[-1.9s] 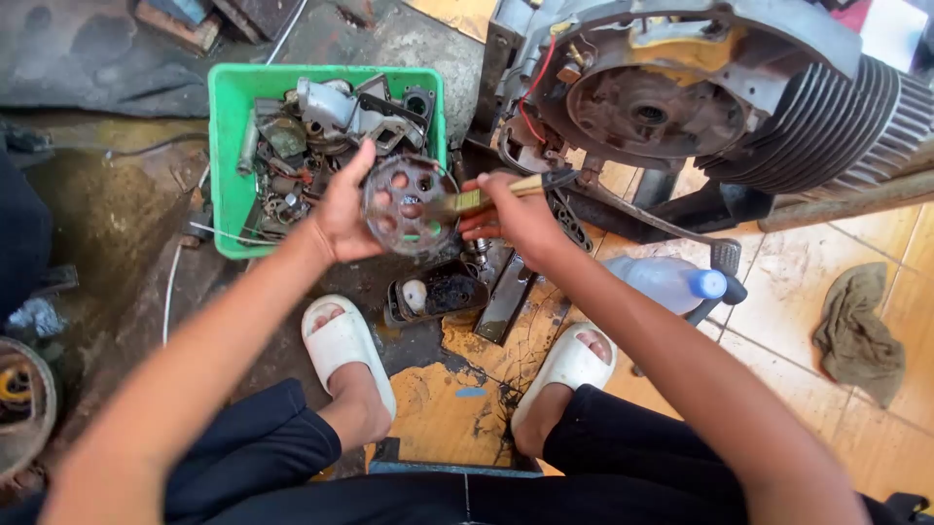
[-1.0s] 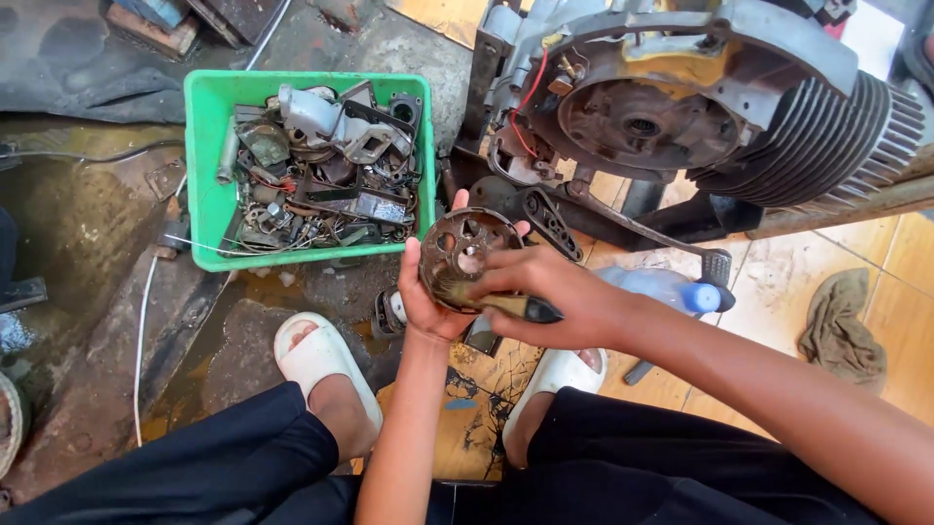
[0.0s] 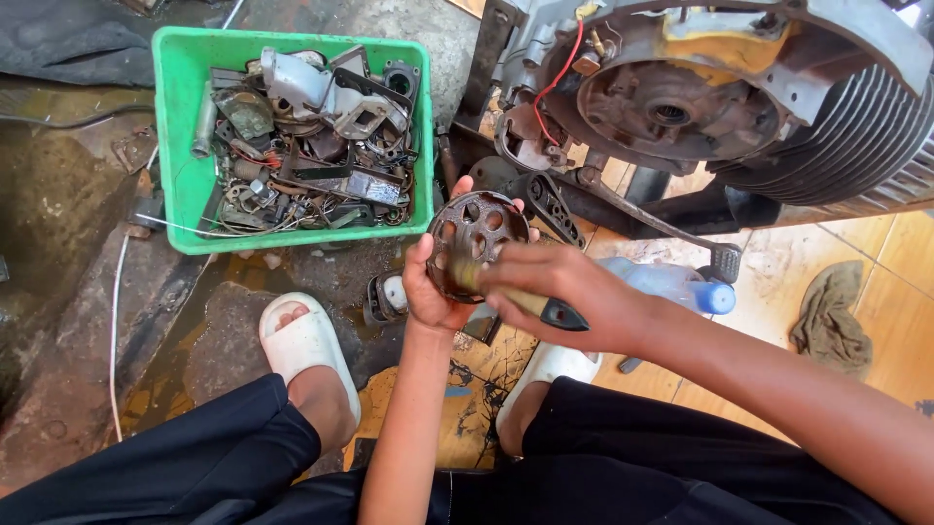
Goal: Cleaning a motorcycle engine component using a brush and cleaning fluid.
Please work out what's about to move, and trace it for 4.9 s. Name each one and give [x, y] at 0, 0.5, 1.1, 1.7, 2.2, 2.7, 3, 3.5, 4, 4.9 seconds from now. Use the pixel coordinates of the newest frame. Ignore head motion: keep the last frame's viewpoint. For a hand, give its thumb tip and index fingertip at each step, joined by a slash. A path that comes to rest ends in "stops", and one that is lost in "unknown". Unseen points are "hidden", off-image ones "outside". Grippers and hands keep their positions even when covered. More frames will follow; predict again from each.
round perforated metal clutch drum: [477, 245] [473, 247] [479, 258] [452, 256] [434, 249] [418, 251] [413, 247] [424, 253] [424, 249] [433, 257]
wooden paintbrush with black handle tip: [520, 296] [529, 291] [539, 246] [519, 231] [490, 215] [466, 216] [458, 211] [474, 218] [471, 218] [484, 230]
plastic bottle with blue cap: [665, 287] [665, 287] [665, 287] [665, 287] [665, 287] [711, 300] [691, 331] [787, 355] [582, 339] [576, 330]
left hand: [424, 232]/[461, 178] [418, 232]/[460, 177] [420, 233]/[473, 188] [379, 236]/[444, 179] [367, 239]/[423, 190] [349, 240]/[397, 186] [343, 239]/[392, 186] [362, 243]/[409, 197] [357, 238]/[405, 190] [372, 243]/[417, 194]
right hand: [490, 300]/[474, 300] [510, 304]/[518, 310] [511, 250]/[519, 253] [564, 195]/[550, 176] [711, 350]/[737, 364] [640, 290]/[709, 283] [595, 345]/[645, 297] [698, 338]/[698, 281] [565, 367]/[581, 294] [544, 357]/[568, 287]

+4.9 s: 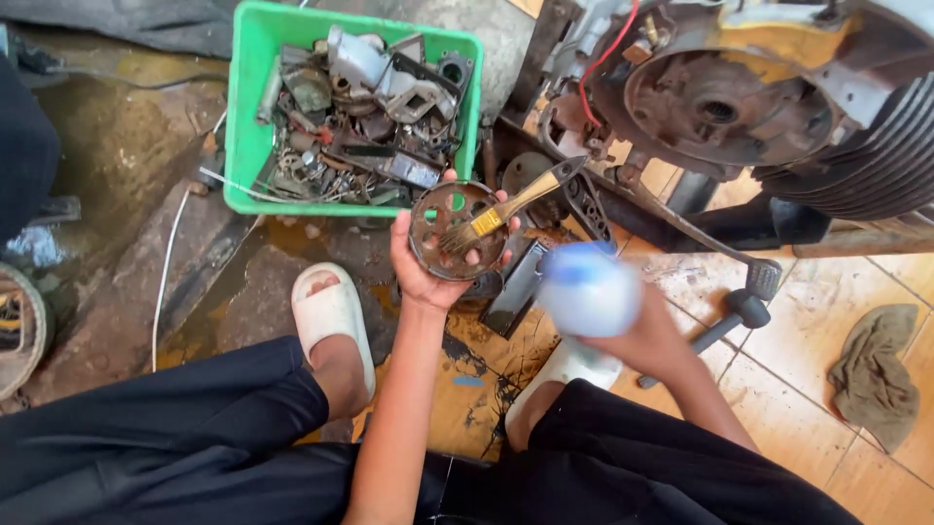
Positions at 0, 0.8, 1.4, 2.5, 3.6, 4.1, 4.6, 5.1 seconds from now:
round perforated metal clutch drum: [458, 229] [458, 226] [470, 234] [480, 230] [482, 226] [466, 222] [465, 222] [472, 230]
wooden paintbrush with black handle tip: [511, 207] [516, 200] [526, 211] [544, 201] [547, 197] [518, 192] [520, 191] [528, 204]
plastic bottle with blue cap: [590, 298] [621, 285] [590, 301] [590, 281] [611, 292] [636, 282] [647, 284] [650, 281]
left hand: [401, 207]/[449, 166] [402, 207]/[447, 163] [412, 208]/[455, 164] [428, 212]/[473, 169] [428, 207]/[473, 167] [404, 207]/[451, 166] [404, 207]/[451, 166] [409, 213]/[460, 170]
right hand: [557, 342]/[589, 276] [601, 312]/[615, 245] [572, 310]/[590, 251] [584, 300]/[598, 235] [616, 312]/[619, 253] [632, 300]/[657, 265] [632, 300]/[659, 288] [543, 317]/[548, 332]

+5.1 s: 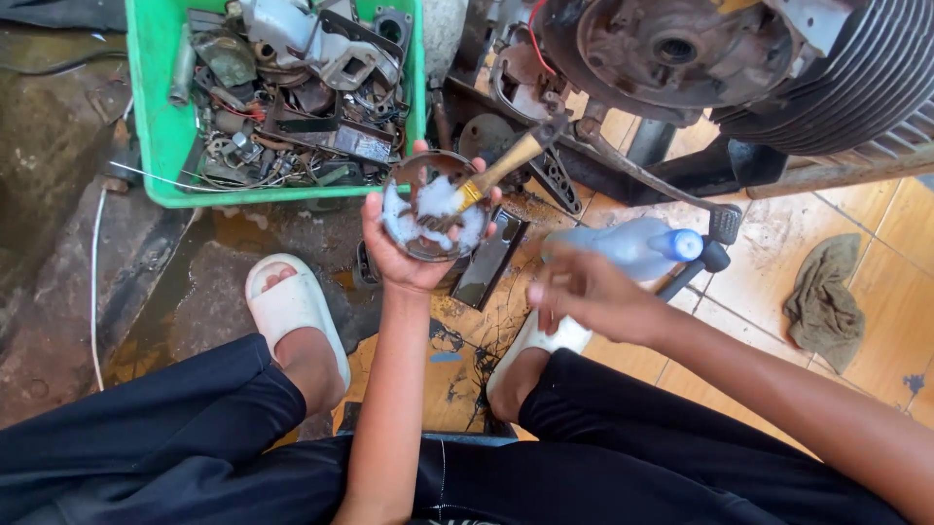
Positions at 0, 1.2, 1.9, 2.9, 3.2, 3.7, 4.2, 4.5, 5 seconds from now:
round perforated metal clutch drum: [436, 206] [477, 213] [481, 215] [483, 213] [482, 215] [485, 217] [472, 211] [484, 220] [476, 214]
wooden paintbrush with black handle tip: [493, 174] [514, 235] [521, 228] [518, 221] [524, 239] [536, 209] [534, 235] [520, 227] [545, 231]
left hand: [366, 193]/[417, 142] [426, 188]/[469, 150] [434, 191]/[470, 151] [443, 198]/[478, 158] [440, 198]/[473, 157] [444, 198]/[478, 156] [420, 192]/[462, 143] [437, 197]/[479, 154] [425, 193]/[466, 148]
right hand: [519, 291]/[526, 305] [503, 243]/[486, 243] [502, 240]/[493, 248] [494, 218]/[486, 226] [507, 235]/[495, 247] [525, 208]/[530, 216] [529, 231]/[529, 246] [504, 228]/[500, 251] [534, 244]/[529, 248]

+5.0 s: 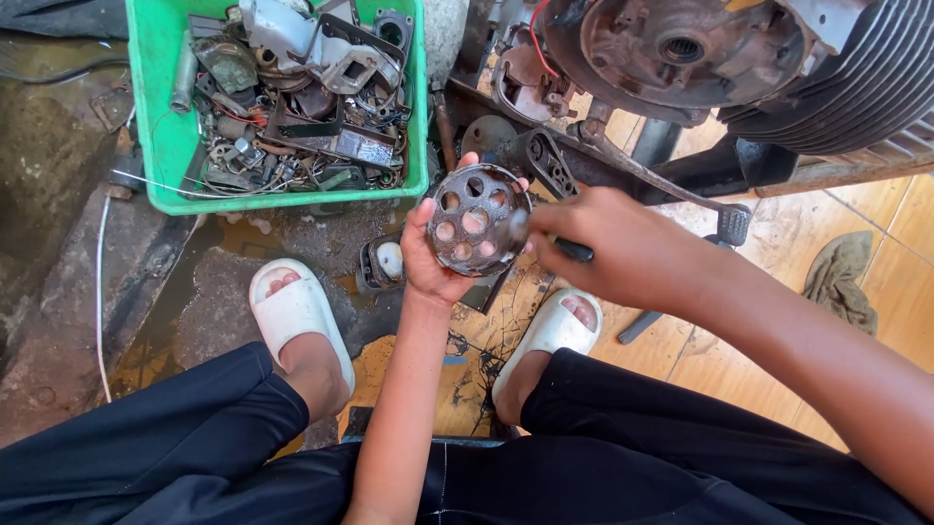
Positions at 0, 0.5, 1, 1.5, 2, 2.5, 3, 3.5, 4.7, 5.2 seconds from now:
wooden paintbrush with black handle tip: [549, 238] [535, 239] [528, 254] [534, 217] [525, 258] [544, 219] [517, 274] [537, 222] [513, 272] [536, 211]
left hand: [427, 198]/[467, 152] [440, 203]/[476, 160] [432, 206]/[472, 159] [446, 209]/[479, 160] [431, 207]/[469, 156] [437, 207]/[475, 160] [420, 208]/[465, 156] [428, 202]/[470, 157] [438, 209]/[482, 168] [420, 180]/[487, 157]
right hand: [537, 250]/[532, 255] [512, 239]/[504, 248] [523, 261]/[503, 261] [520, 228]/[508, 225] [504, 256]/[499, 278] [526, 226]/[536, 231] [497, 281]/[489, 292] [529, 228]/[547, 231] [489, 284]/[496, 296] [517, 219]/[505, 202]

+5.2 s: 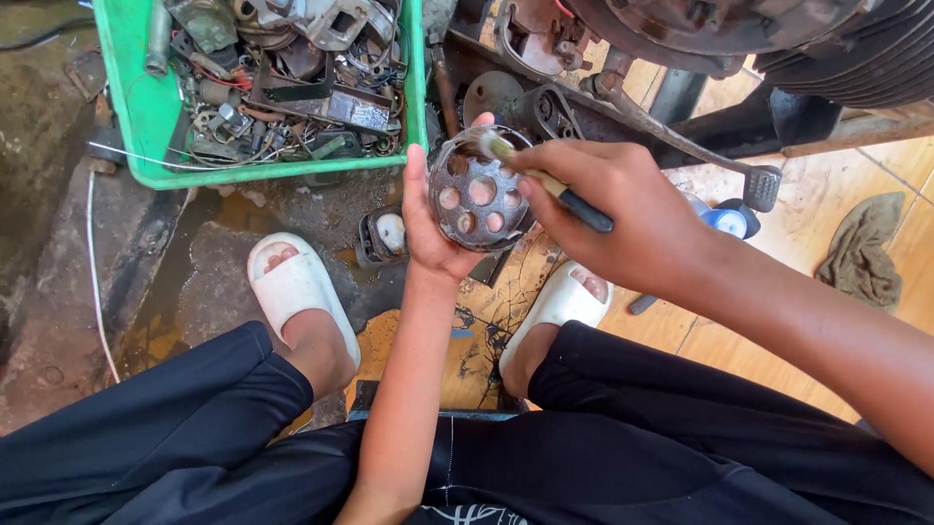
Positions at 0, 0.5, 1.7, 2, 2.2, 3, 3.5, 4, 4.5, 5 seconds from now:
round perforated metal clutch drum: [482, 190] [465, 213] [430, 210] [457, 223] [477, 222] [493, 189] [507, 174] [494, 165] [466, 155] [479, 157]
wooden paintbrush with black handle tip: [543, 179] [532, 165] [586, 146] [529, 187] [562, 179] [535, 191] [550, 214] [558, 231] [572, 200] [537, 234]
left hand: [415, 145]/[488, 118] [427, 155]/[505, 158] [406, 176]/[446, 172] [427, 190]/[470, 176] [446, 199]/[457, 157] [418, 158]/[476, 171] [420, 158]/[482, 163] [417, 147]/[463, 163] [392, 158]/[441, 141] [397, 185]/[446, 169]
right hand: [521, 189]/[508, 170] [521, 168]/[503, 162] [594, 121]/[561, 141] [519, 191]/[498, 186] [546, 170]/[531, 178] [527, 197]/[509, 195] [532, 216]/[520, 228] [538, 242]/[545, 249] [559, 198]/[547, 216] [531, 254]/[526, 255]

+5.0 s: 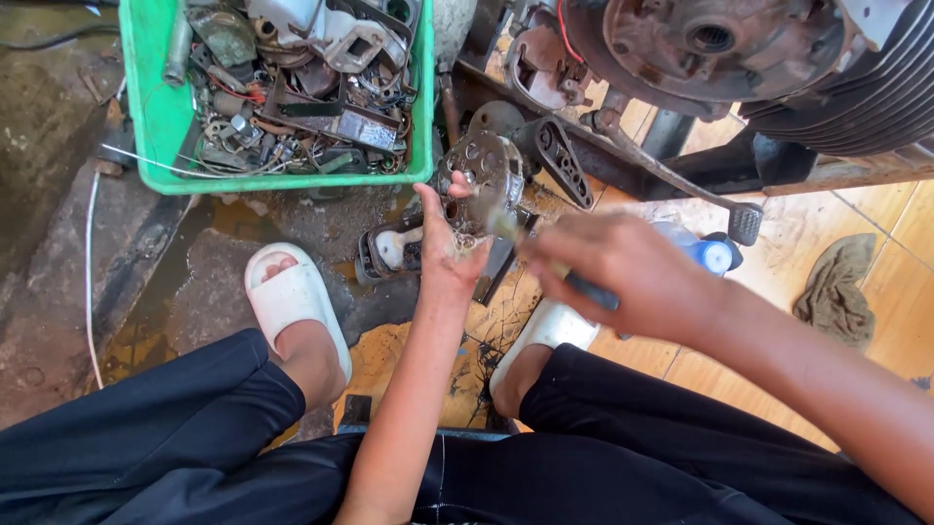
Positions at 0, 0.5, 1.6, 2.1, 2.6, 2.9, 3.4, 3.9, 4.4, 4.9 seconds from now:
round perforated metal clutch drum: [483, 181] [474, 183] [487, 216] [487, 208] [503, 218] [511, 221] [506, 215] [523, 230] stops
wooden paintbrush with black handle tip: [543, 255] [560, 248] [566, 188] [561, 183] [540, 203] [564, 197] [569, 218] [563, 230] [562, 256] [551, 239]
left hand: [404, 204]/[452, 190] [401, 174]/[446, 176] [450, 160]/[486, 193] [431, 167]/[480, 156] [433, 175]/[525, 164] [431, 175]/[526, 162] [430, 174]/[490, 145] [463, 179]/[524, 166] [455, 182]/[520, 172] [467, 185]/[529, 177]
right hand: [536, 274]/[531, 275] [541, 261]/[535, 265] [556, 203]/[546, 196] [551, 199]/[529, 188] [525, 221]/[515, 179] [552, 210]/[536, 185] [552, 220]/[530, 214] [553, 223]/[544, 258] [553, 260]/[550, 286] [536, 239]/[520, 238]

